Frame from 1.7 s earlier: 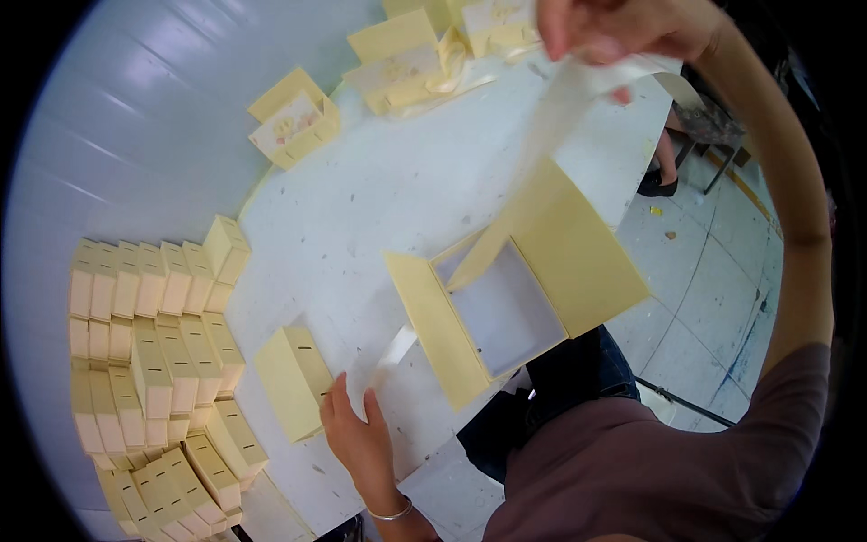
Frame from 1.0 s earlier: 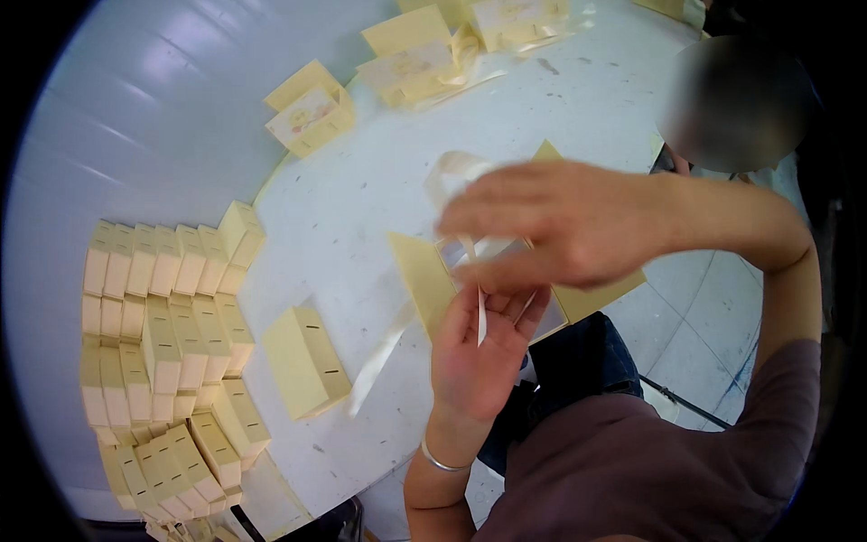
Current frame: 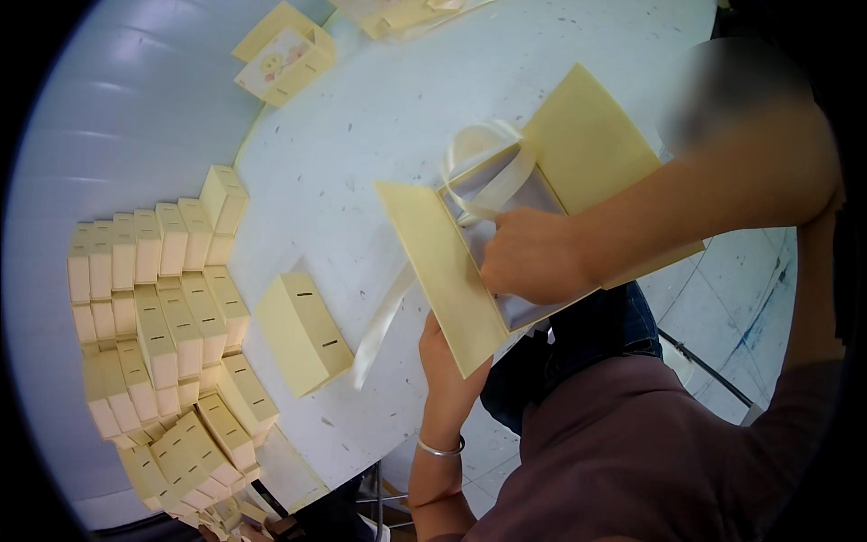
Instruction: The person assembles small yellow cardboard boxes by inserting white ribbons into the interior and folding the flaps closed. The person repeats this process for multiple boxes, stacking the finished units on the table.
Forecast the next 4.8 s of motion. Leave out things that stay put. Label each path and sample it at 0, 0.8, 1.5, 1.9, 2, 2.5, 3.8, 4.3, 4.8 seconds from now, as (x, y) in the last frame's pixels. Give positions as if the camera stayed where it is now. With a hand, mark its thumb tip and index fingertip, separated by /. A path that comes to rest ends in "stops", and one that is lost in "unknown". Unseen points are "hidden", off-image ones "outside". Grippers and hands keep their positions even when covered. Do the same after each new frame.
yellow cardboard gift box: (512, 241) (488, 242) (547, 184) (580, 12) outside stops
white satin ribbon: (488, 183) (395, 295) (446, 261) (519, 136) (552, 43) stops
yellow cardboard gift box: (303, 332) (303, 332) (303, 332) (303, 332) (303, 332) (413, 251) (430, 272) (478, 249) (491, 248)
white satin ribbon: hidden hidden hidden hidden hidden hidden hidden (481, 249) (500, 250)
left hand: (489, 319)/(482, 296) (391, 350)/(383, 346) (439, 311)/(435, 311) (480, 209)/(435, 179) (374, 275)/(300, 268) (364, 335)/(354, 295) (350, 302)/(330, 261) (392, 329)/(378, 277) (403, 300)/(388, 253)
right hand: (513, 283)/(516, 282) (510, 294)/(509, 281) (590, 256)/(609, 247) (671, 43)/(654, 19) (688, 18)/outside (447, 287)/(402, 217) (398, 239)/(366, 220) (502, 112)/(478, 100) (503, 198)/(502, 194)

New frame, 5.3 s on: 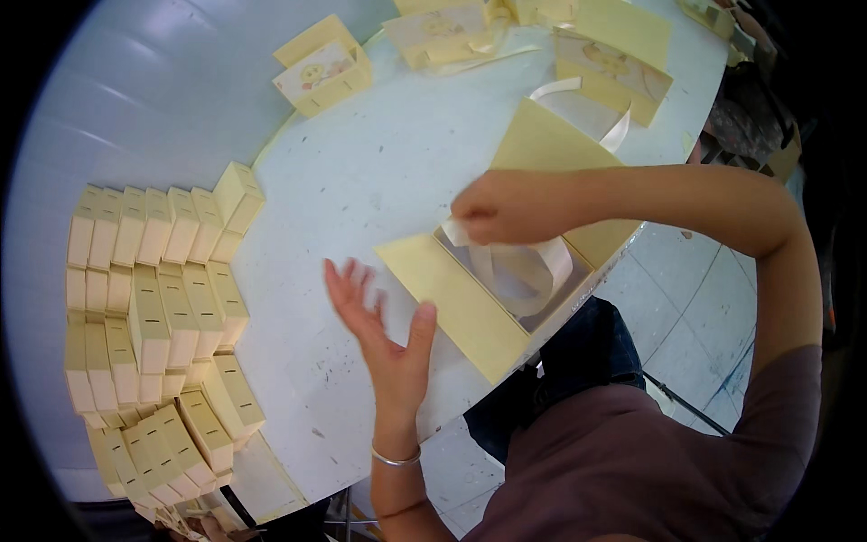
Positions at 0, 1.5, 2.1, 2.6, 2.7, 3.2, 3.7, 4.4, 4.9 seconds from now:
yellow cardboard gift box: (512, 271) (523, 252) (514, 250) (514, 250) (514, 250) (514, 250) (514, 250) (499, 265) (499, 266)
white satin ribbon: (512, 268) (520, 286) (495, 275) (488, 257) (488, 255) (485, 260) (526, 249) (499, 259) (494, 264)
left hand: (425, 300)/(344, 261) (464, 282)/(463, 273) (318, 403)/(316, 404) (409, 360)/(408, 353) (412, 367)/(414, 362) (494, 371)/(469, 349) (517, 300)/(495, 255) (455, 348)/(445, 332) (496, 345)/(481, 329)
right hand: (482, 239)/(493, 235) (458, 256)/(452, 262) (528, 241)/(521, 241) (548, 300)/(542, 288) (548, 309)/(554, 292) (498, 270)/(511, 273) (560, 190)/(536, 167) (541, 285)/(539, 281) (515, 305)/(514, 308)

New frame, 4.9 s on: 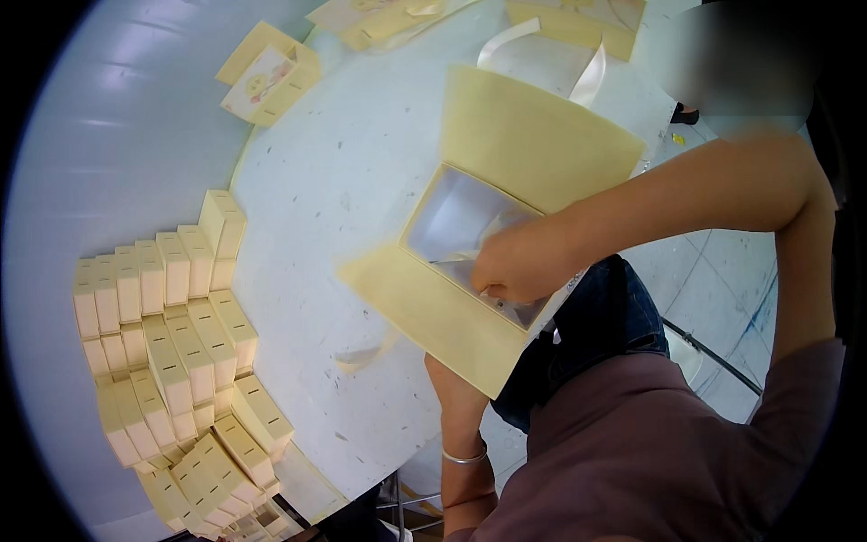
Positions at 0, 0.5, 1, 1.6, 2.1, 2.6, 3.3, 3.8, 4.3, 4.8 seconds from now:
yellow cardboard gift box: (485, 247) (480, 253) (475, 254) (487, 244) (476, 251) (543, 114) outside stops
white satin ribbon: (474, 251) (484, 251) (487, 244) (380, 353) (369, 369) (451, 273) (530, 63) stops
stack of closed yellow boxes: (198, 350) (198, 350) (198, 350) (198, 350) (198, 350) (198, 350) (198, 350) (198, 350) (192, 344) (196, 331)
left hand: (493, 334)/(474, 319) (502, 342)/(487, 323) (506, 348)/(491, 325) (408, 377)/(391, 370) (458, 336)/(431, 307) (446, 305)/(445, 288) (294, 333)/(255, 328) (204, 382)/(207, 386) (206, 379)/(214, 367) (187, 380)/(205, 351)
right hand: (504, 293)/(505, 294) (531, 282)/(531, 282) (533, 290)/(529, 290) (516, 299)/(505, 282) (533, 337)/(530, 310) (588, 207)/(603, 186) (624, 47)/(620, 14) (324, 301)/(299, 269) (189, 319)/(209, 303) (182, 311)/(203, 311)

